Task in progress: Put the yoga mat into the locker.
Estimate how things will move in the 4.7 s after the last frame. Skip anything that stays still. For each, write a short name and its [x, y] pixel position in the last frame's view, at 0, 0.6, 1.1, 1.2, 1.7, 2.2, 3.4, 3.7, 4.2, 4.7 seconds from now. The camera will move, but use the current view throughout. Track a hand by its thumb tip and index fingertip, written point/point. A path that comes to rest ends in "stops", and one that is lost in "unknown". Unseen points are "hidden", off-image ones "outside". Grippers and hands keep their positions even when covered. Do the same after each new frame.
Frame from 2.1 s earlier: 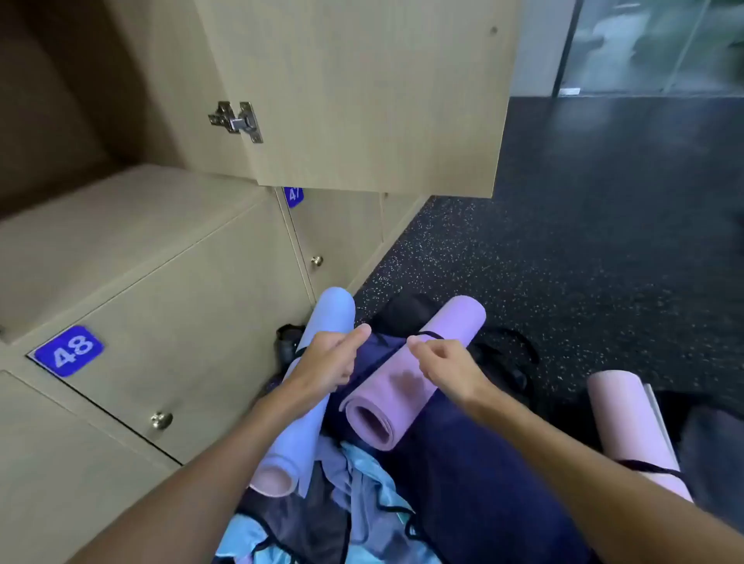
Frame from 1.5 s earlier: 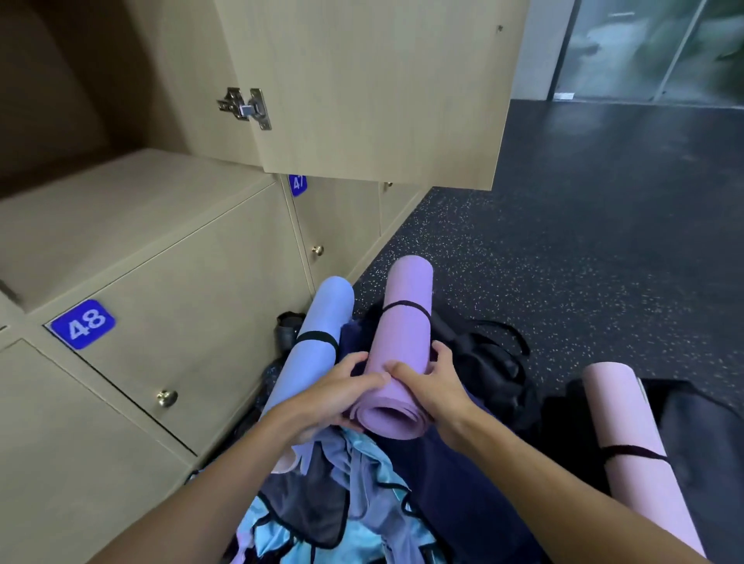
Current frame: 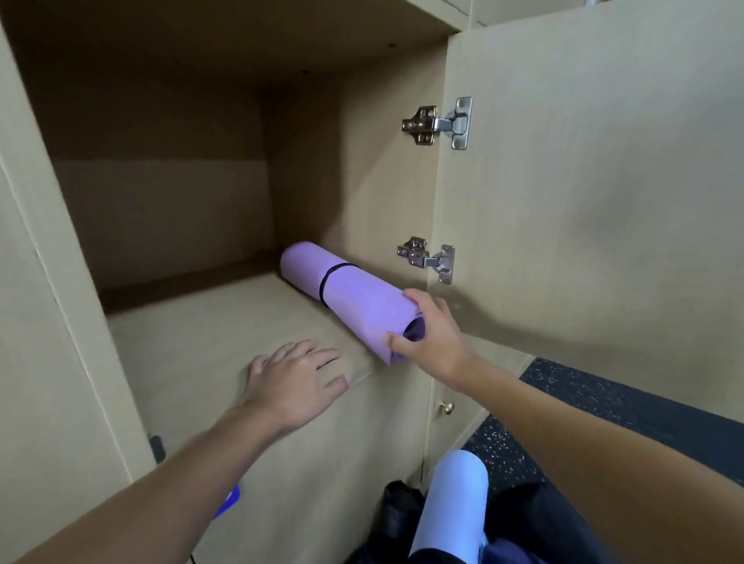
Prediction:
purple rolled yoga mat: [349, 293] [332, 272] [317, 266] [313, 264] [305, 261] [330, 259] stops
blue rolled yoga mat: [448, 529] [448, 529] [448, 529] [448, 529] [448, 529] [448, 529] outside [484, 510] [329, 307] [289, 305]
left hand: [350, 371]/[342, 344] [354, 364]/[342, 335] [356, 364]/[344, 334] [355, 365]/[343, 335] [353, 364]/[343, 333] [352, 366]/[341, 340] outside/[413, 524] outside/[451, 452] [344, 329]/[295, 309] [301, 322]/[275, 326]
right hand: [389, 336]/[402, 292] [370, 308]/[376, 270] [352, 301]/[356, 266] [345, 299]/[351, 263] [344, 294]/[354, 266] [363, 325]/[375, 296] outside outside [364, 502]/[426, 381] [336, 378]/[350, 307]

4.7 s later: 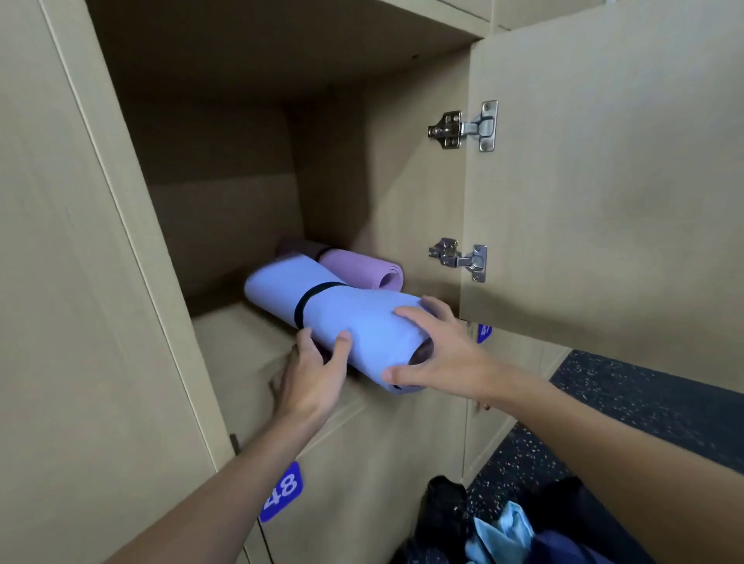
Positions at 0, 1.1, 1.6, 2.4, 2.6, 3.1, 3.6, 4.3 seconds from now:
blue rolled yoga mat: [335, 312] [302, 283] [297, 281] [312, 282] stops
left hand: [347, 326]/[320, 331] [383, 380]/[351, 344] [382, 380]/[351, 344] [560, 517]/[535, 478] outside outside outside [644, 548]/[478, 389]
right hand: [383, 378]/[391, 310] [329, 317]/[336, 276] [322, 310]/[332, 274] [597, 496]/[589, 476] outside outside outside outside

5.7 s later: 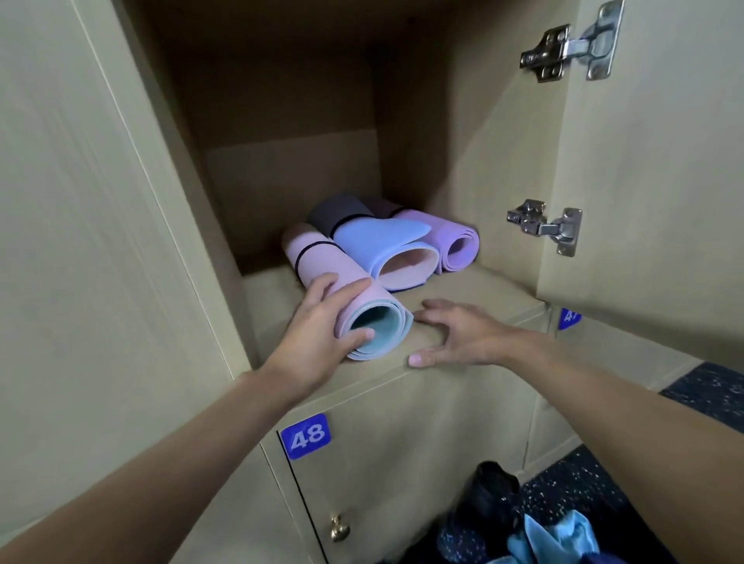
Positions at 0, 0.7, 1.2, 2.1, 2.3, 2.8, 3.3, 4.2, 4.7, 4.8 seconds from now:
pink rolled yoga mat: [339, 285] [338, 269] [327, 259] [319, 261] stops
gray rolled yoga mat: hidden hidden hidden hidden hidden hidden hidden hidden [380, 560] [349, 458]
left hand: [368, 330]/[367, 278] [374, 282]/[354, 270] [367, 286]/[351, 264] [412, 309]/[397, 293] [558, 407]/[536, 385] outside outside unknown
right hand: [403, 364]/[405, 313] [407, 366]/[407, 310] [406, 365]/[406, 309] [417, 366]/[428, 315] [534, 445]/[533, 400] unknown

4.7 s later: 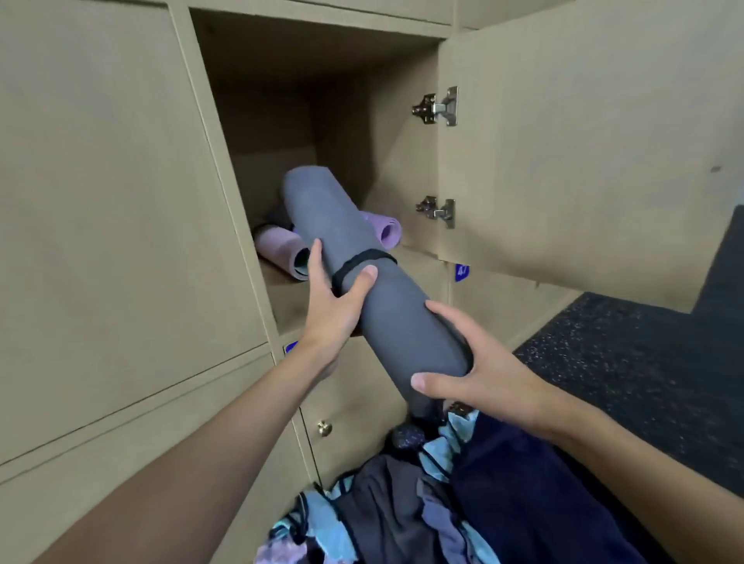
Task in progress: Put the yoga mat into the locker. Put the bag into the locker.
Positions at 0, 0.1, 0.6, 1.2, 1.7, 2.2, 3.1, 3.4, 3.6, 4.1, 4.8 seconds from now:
gray rolled yoga mat: [370, 285] [351, 279] [309, 279] [294, 264] [287, 250] [275, 247] [262, 243] [272, 247] [271, 257] hidden hidden
navy blue duffel bag: [535, 500] [535, 500] [535, 500] [535, 500] [535, 500] [535, 500] [535, 500] [535, 500] [535, 500] [535, 500] [627, 556]
left hand: [374, 265]/[318, 233] [358, 264]/[300, 237] [322, 294]/[310, 273] [297, 286]/[301, 262] [306, 264]/[284, 256] [295, 263]/[271, 256] [276, 261]/[257, 252] [303, 275]/[281, 261] [346, 295]/[338, 287] [505, 428]/[496, 417] [533, 521]/[536, 474]
right hand: [412, 382]/[423, 303] [393, 355]/[400, 290] [333, 310]/[331, 277] [340, 289]/[343, 276] [335, 293]/[331, 278] [335, 295]/[331, 278] [334, 293]/[330, 274] [334, 290]/[335, 277] [364, 306]/[359, 286] [558, 460]/[565, 449] outside/[589, 563]

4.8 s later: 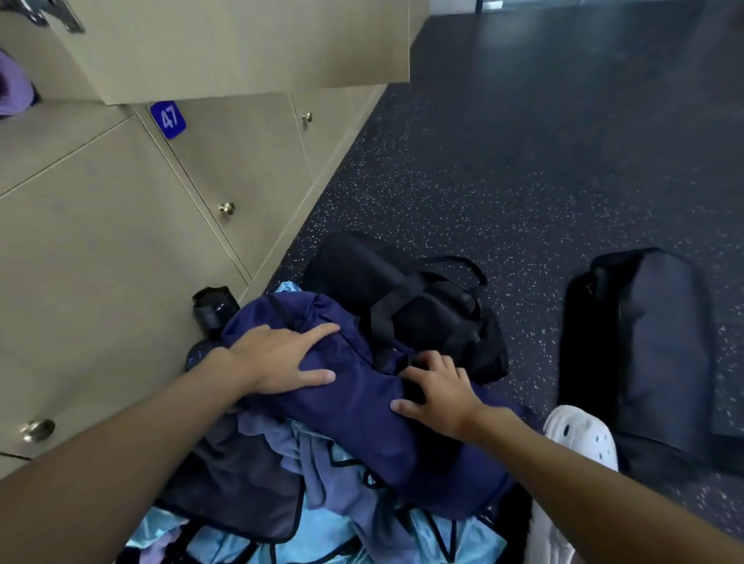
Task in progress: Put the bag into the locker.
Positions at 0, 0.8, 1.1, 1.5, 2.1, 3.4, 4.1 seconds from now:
navy blue duffel bag: [366, 401] [378, 411] [377, 421] [373, 419] [374, 421] [297, 458] [1, 138]
left hand: [338, 373]/[336, 325] [364, 384]/[356, 324] [354, 400]/[352, 317] [357, 397]/[363, 339] [360, 401]/[355, 363] [248, 431]/[262, 401] outside
right hand: [390, 401]/[398, 371] [407, 413]/[444, 369] [403, 421]/[439, 385] [406, 423]/[437, 362] [409, 415]/[453, 352] [336, 415]/[335, 395] [36, 40]/[70, 50]

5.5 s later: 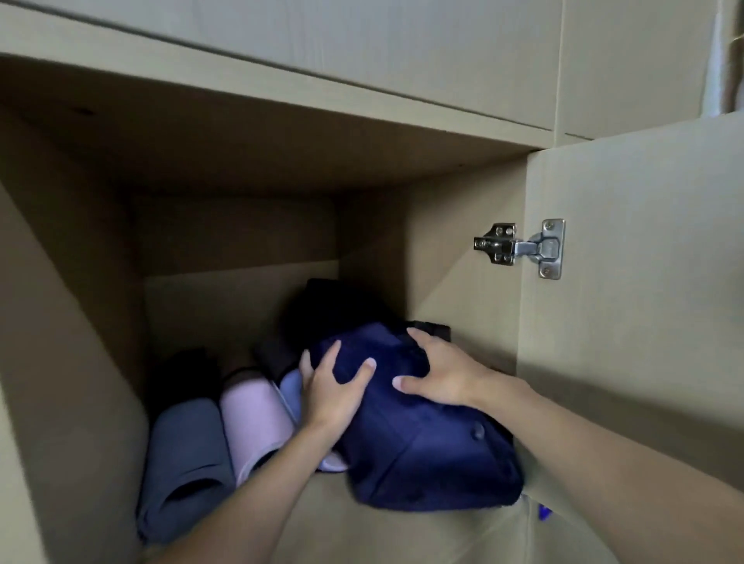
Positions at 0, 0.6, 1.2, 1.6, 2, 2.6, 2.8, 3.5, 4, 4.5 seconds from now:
navy blue duffel bag: [395, 401] [391, 394] [369, 384] [361, 366] [363, 373] [372, 371] [372, 371] hidden hidden hidden
left hand: [371, 357]/[338, 337] [374, 361]/[327, 333] [368, 368]/[334, 342] [382, 383]/[340, 348] [385, 395]/[345, 359] outside outside outside outside unknown
right hand: [389, 380]/[408, 325] [407, 349]/[410, 306] [391, 445]/[404, 374] [386, 393]/[398, 342] [401, 416]/[417, 366] outside outside unknown

